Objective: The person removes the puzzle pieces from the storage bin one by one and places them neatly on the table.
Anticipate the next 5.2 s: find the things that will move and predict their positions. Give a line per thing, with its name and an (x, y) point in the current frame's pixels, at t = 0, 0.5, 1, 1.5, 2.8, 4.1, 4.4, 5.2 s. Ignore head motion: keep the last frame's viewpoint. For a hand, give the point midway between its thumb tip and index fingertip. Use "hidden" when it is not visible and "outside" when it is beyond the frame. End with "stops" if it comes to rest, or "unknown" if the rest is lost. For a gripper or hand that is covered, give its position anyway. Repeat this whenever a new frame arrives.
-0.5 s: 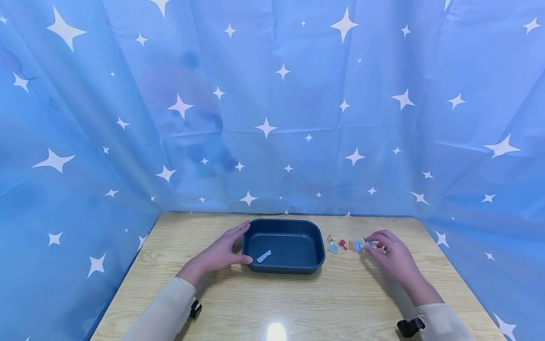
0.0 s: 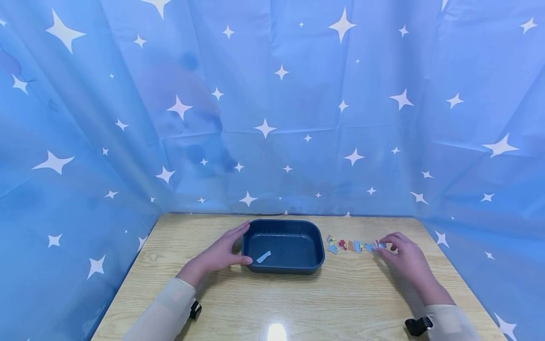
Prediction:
light blue patterned puzzle piece: (381, 245) (389, 248) stops
right hand: (385, 247) (394, 251) (398, 253) (396, 252) (397, 250) (332, 238) (308, 240) (275, 252)

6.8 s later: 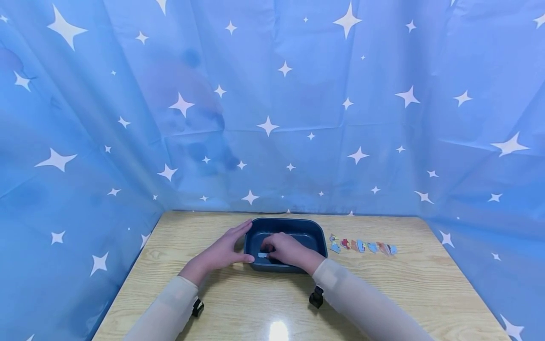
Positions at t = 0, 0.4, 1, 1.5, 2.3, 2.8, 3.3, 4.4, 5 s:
long pale blue puzzle piece: (265, 255) (265, 255) (266, 255) (268, 253) (269, 254) (273, 249) (281, 244) (309, 236) (328, 235)
right hand: (269, 254) (271, 255) (274, 257) (272, 254) (275, 255) (278, 250) (287, 244) (315, 237) (334, 235)

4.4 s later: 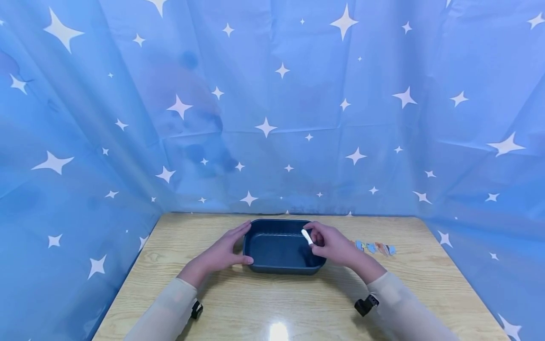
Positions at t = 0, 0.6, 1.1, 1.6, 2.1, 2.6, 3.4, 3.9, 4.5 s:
long pale blue puzzle piece: (307, 237) (327, 235) (342, 234) (357, 235) (375, 236) (388, 242) (400, 249) stops
right hand: (313, 238) (333, 236) (349, 235) (363, 236) (381, 237) (395, 243) (408, 250) stops

